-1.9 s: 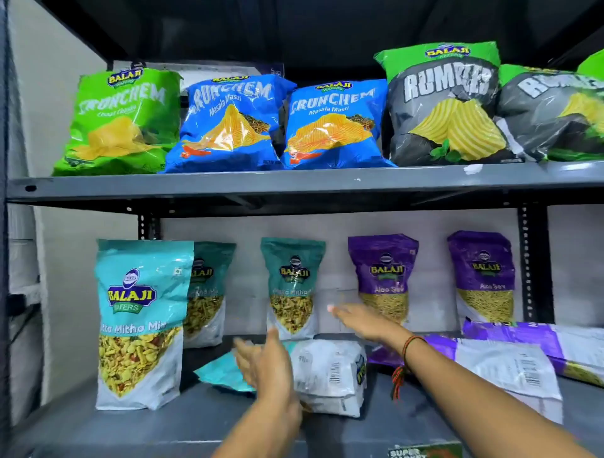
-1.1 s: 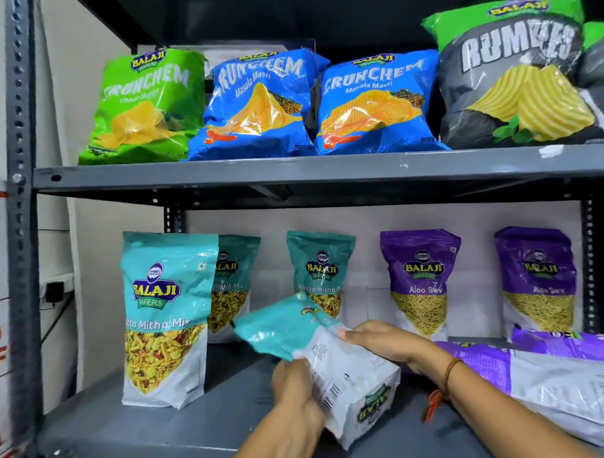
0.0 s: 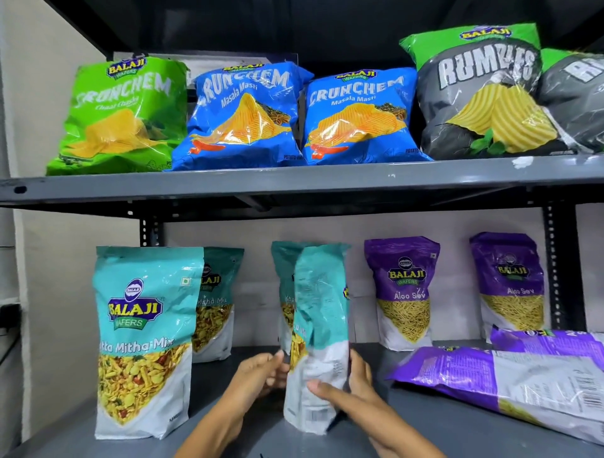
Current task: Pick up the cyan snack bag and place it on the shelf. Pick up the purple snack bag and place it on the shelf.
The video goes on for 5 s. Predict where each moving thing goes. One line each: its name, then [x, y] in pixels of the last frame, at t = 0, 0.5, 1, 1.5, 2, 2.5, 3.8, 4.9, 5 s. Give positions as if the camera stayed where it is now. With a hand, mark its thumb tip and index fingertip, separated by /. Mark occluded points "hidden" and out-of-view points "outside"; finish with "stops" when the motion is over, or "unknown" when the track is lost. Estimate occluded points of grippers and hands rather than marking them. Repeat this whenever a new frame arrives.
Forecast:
cyan Khatta Mitha Mix snack bag: [319, 338] [308, 337] [315, 327] [306, 329] [286, 329] stops
purple Aloo Sev snack bag: [510, 387] [510, 387] [510, 387] [510, 387] [510, 387] [490, 394] [429, 321] stops
left hand: [286, 352]/[289, 373] [306, 367]/[288, 348] [309, 392]/[293, 353] [297, 394]/[278, 360] [393, 356]/[337, 307] [535, 399]/[537, 412] [413, 329]/[428, 328] [450, 375]/[414, 346] [453, 376]/[416, 345]
right hand: [303, 392]/[327, 347] [313, 384]/[335, 367] [331, 384]/[333, 356] [325, 391]/[323, 360] [372, 341]/[379, 312] [486, 339]/[491, 345] [467, 333]/[477, 314] [469, 374]/[458, 347] [470, 374]/[461, 347]

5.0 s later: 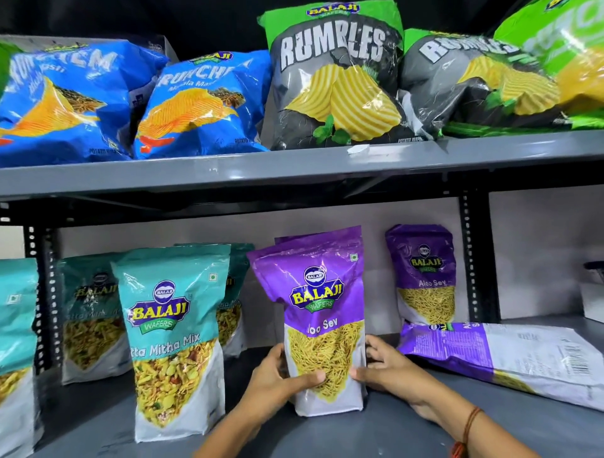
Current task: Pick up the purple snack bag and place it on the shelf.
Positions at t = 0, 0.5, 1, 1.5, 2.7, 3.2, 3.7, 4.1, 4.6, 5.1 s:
purple Aloo Sev snack bag: [505, 357] [505, 357] [505, 357] [512, 342] [495, 313] [465, 307] [459, 305] [462, 310] [469, 308] [469, 308]
left hand: [324, 383]/[305, 349] [391, 327]/[323, 274] [528, 368]/[495, 368] [496, 367]/[493, 342] [447, 326]/[474, 339] [482, 364]/[445, 329] [495, 373]/[449, 342] [514, 383]/[467, 354] [460, 325]/[419, 296] [320, 418]/[292, 356]
right hand: [351, 376]/[347, 348] [385, 318]/[390, 286] [490, 317]/[502, 330] [479, 314]/[482, 329] [490, 357]/[494, 324] [502, 346]/[499, 327] [506, 378]/[485, 335] [525, 391]/[493, 346] [501, 323]/[525, 271] [341, 406]/[346, 339]

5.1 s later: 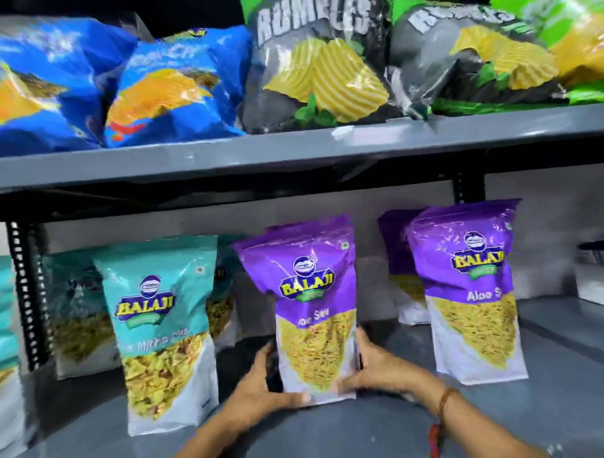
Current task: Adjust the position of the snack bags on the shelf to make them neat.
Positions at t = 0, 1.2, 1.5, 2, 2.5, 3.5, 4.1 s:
cyan Khatta Mitha Mix snack bag: [164, 334] [164, 334] [178, 331] [178, 331] [161, 339] [148, 338] [148, 338]
cyan Khatta Mitha Mix snack bag: [9, 357] [9, 357] [9, 357] [9, 357] [9, 357] [27, 346] [40, 341]
left hand: [311, 405]/[284, 345] [200, 320]/[115, 276] [139, 384]/[105, 335] [144, 429]/[154, 374] [110, 410]/[96, 351] outside outside
right hand: [332, 393]/[338, 326] [264, 333]/[300, 273] [169, 406]/[219, 315] [150, 428]/[194, 347] [114, 419]/[218, 322] outside/[25, 403] outside/[40, 401]

